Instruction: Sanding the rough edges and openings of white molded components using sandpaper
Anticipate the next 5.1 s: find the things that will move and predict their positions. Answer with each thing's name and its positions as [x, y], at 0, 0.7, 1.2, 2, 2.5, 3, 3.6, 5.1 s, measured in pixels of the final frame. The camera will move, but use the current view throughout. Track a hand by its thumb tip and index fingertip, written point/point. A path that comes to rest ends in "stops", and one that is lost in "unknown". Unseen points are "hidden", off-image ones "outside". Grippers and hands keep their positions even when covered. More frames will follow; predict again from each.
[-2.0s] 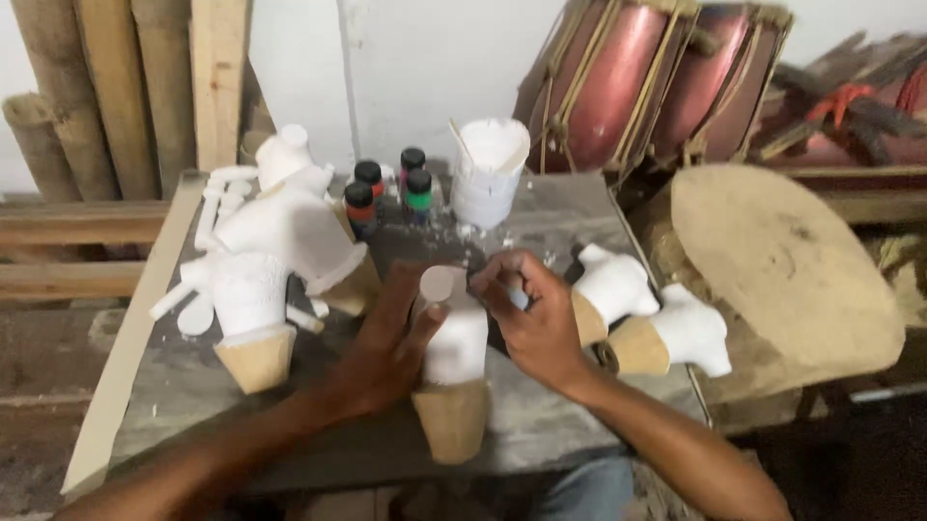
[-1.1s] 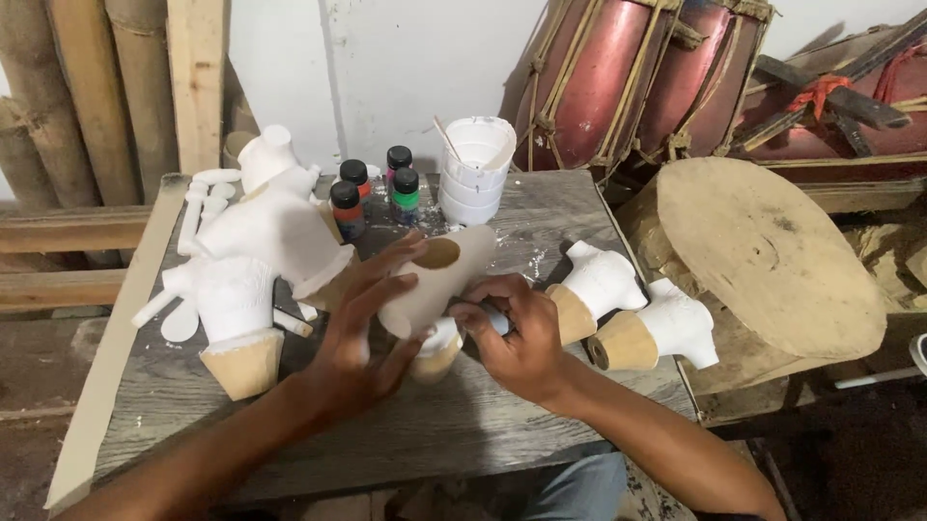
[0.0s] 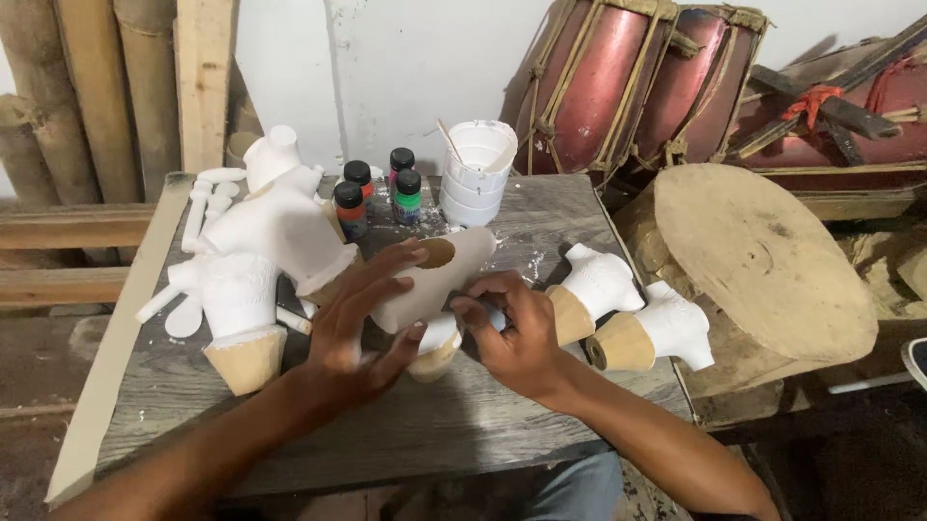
white puppet torso with neck hole and wooden base: [433, 294] [429, 305] [433, 309] [434, 302] [439, 306] [436, 301] [442, 312] [438, 305]
folded gray-blue sandpaper: [484, 311] [498, 309] [502, 306] [506, 291] [503, 301] [473, 347] [512, 293] [483, 355]
left hand: [426, 323]/[412, 279] [460, 352]/[429, 275] [459, 341]/[427, 275] [458, 340]/[432, 275] [442, 330]/[438, 293] [432, 324]/[429, 273] [434, 332]/[435, 294] [436, 321]/[432, 291]
right hand: [457, 295]/[467, 296] [472, 299]/[481, 302] [490, 294]/[493, 304] [491, 280]/[484, 288] [484, 286]/[488, 302] [458, 347]/[465, 342] [490, 273]/[491, 276] [448, 353]/[451, 359]

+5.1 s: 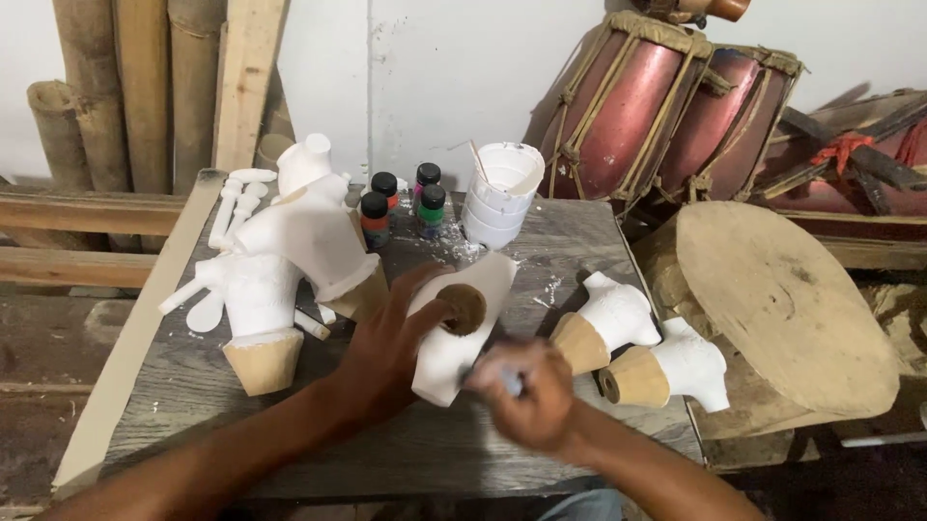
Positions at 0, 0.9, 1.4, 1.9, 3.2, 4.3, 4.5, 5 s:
white puppet torso with neck hole and wooden base: [459, 326] [462, 329] [463, 326] [461, 333] [458, 279] [447, 293] [450, 307] [461, 354]
folded gray-blue sandpaper: [501, 381] [526, 342] [539, 306] [484, 394] [519, 342] [501, 351] [510, 335] [547, 328]
left hand: [454, 340]/[456, 312] [464, 345]/[461, 310] [461, 333]/[465, 306] [463, 344]/[459, 310] [415, 287]/[430, 240] [463, 339]/[437, 229] [469, 360]/[440, 253] [473, 398]/[463, 298]
right hand: [467, 376]/[468, 381] [504, 323]/[519, 341] [532, 278]/[523, 285] [513, 314]/[512, 318] [530, 336]/[535, 336] [493, 335]/[499, 336] [505, 302]/[507, 307] [517, 315]/[534, 324]

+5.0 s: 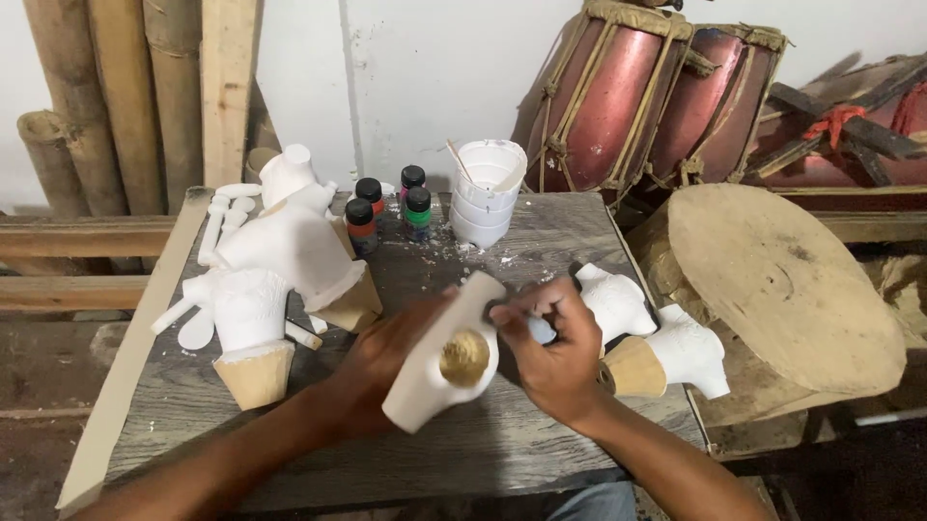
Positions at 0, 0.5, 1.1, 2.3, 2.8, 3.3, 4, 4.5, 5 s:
white puppet torso with neck hole and wooden base: [446, 355] [451, 369] [448, 367] [432, 314] [428, 308] [423, 304] [416, 299] [411, 293] [406, 289]
folded gray-blue sandpaper: [527, 323] [541, 324] [533, 327] [514, 330] [492, 345] [494, 342] [468, 313] [448, 347] [454, 333]
left hand: [462, 397]/[443, 298] [455, 400]/[462, 311] [460, 399]/[456, 312] [452, 369]/[420, 266] [454, 362]/[417, 259] [451, 357]/[411, 255] [453, 352]/[401, 246] [443, 345]/[400, 244] [441, 342]/[391, 243]
right hand: [496, 312]/[514, 319] [515, 307]/[528, 312] [507, 309]/[520, 317] [480, 313]/[503, 328] [453, 335]/[467, 336] [468, 327]/[481, 338] [472, 314]/[465, 306] [435, 374]/[421, 355] [460, 361]/[441, 338]

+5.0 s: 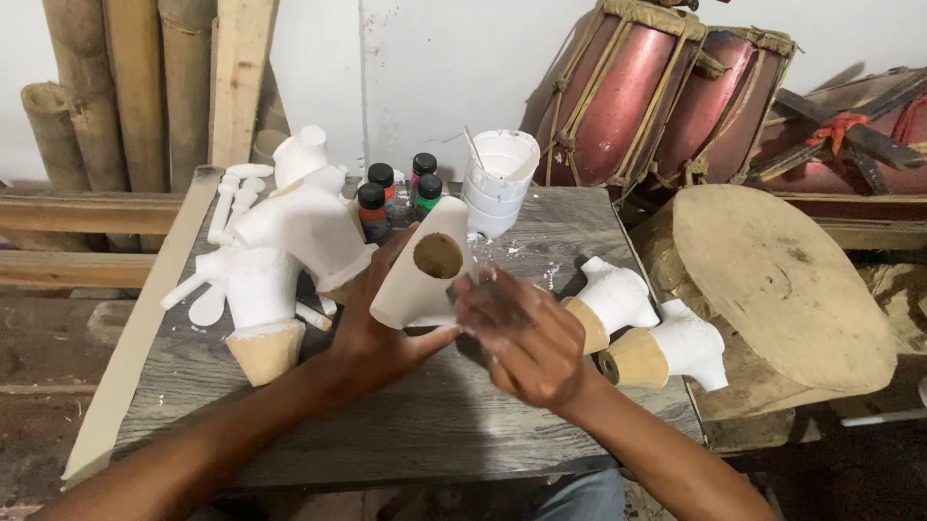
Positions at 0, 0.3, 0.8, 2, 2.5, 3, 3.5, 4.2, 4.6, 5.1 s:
white puppet torso with neck hole and wooden base: [426, 272] [426, 271] [428, 280] [431, 292] [433, 283] [435, 292] [430, 283] stops
folded gray-blue sandpaper: [475, 316] [480, 312] [482, 308] [491, 311] [484, 280] [467, 315] [456, 315] [492, 334] [475, 356] [488, 337]
left hand: [457, 326]/[414, 225] [461, 324]/[415, 220] [463, 331]/[412, 227] [471, 342]/[421, 245] [467, 335]/[421, 237] [465, 340]/[421, 259] [458, 337]/[413, 244] [463, 337]/[418, 245] [447, 333]/[423, 248] [461, 332]/[423, 242]
right hand: [482, 342]/[461, 320] [478, 333]/[462, 311] [499, 350]/[479, 318] [499, 337]/[476, 325] [486, 323]/[465, 305] [476, 334]/[471, 325] [478, 328]/[470, 331] [493, 316]/[480, 306] [479, 363]/[455, 327] [492, 354]/[461, 318]

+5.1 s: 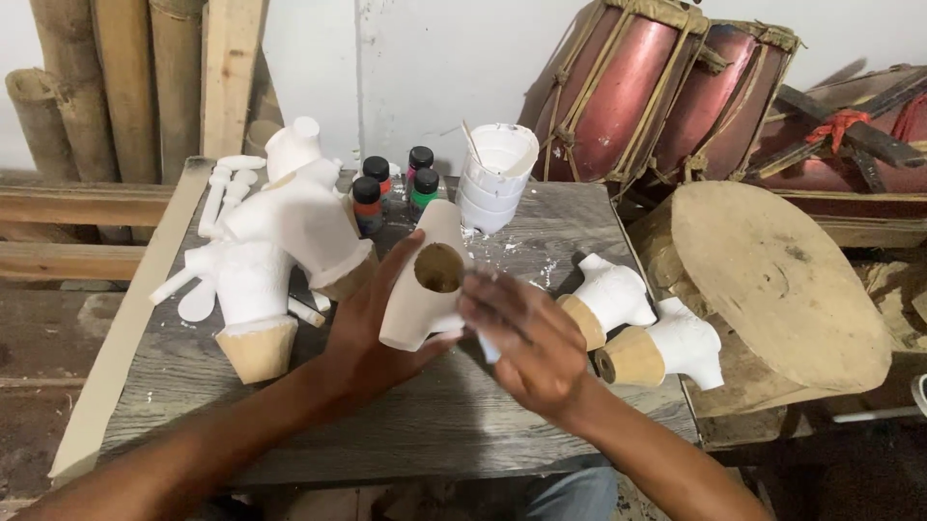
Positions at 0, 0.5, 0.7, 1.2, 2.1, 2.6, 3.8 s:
folded gray-blue sandpaper: [484, 334] [477, 310] [463, 344] [451, 307] [467, 299] [470, 289] [475, 302]
left hand: [457, 328]/[418, 237] [461, 333]/[423, 238] [458, 331]/[423, 239] [457, 334]/[422, 239] [469, 332]/[434, 246] [470, 337]/[438, 247] [464, 333]/[416, 244]
right hand: [488, 352]/[456, 315] [481, 326]/[459, 298] [474, 359]/[460, 333] [496, 347]/[467, 320] [505, 326]/[477, 306] [493, 322]/[469, 297] [506, 320]/[476, 289]

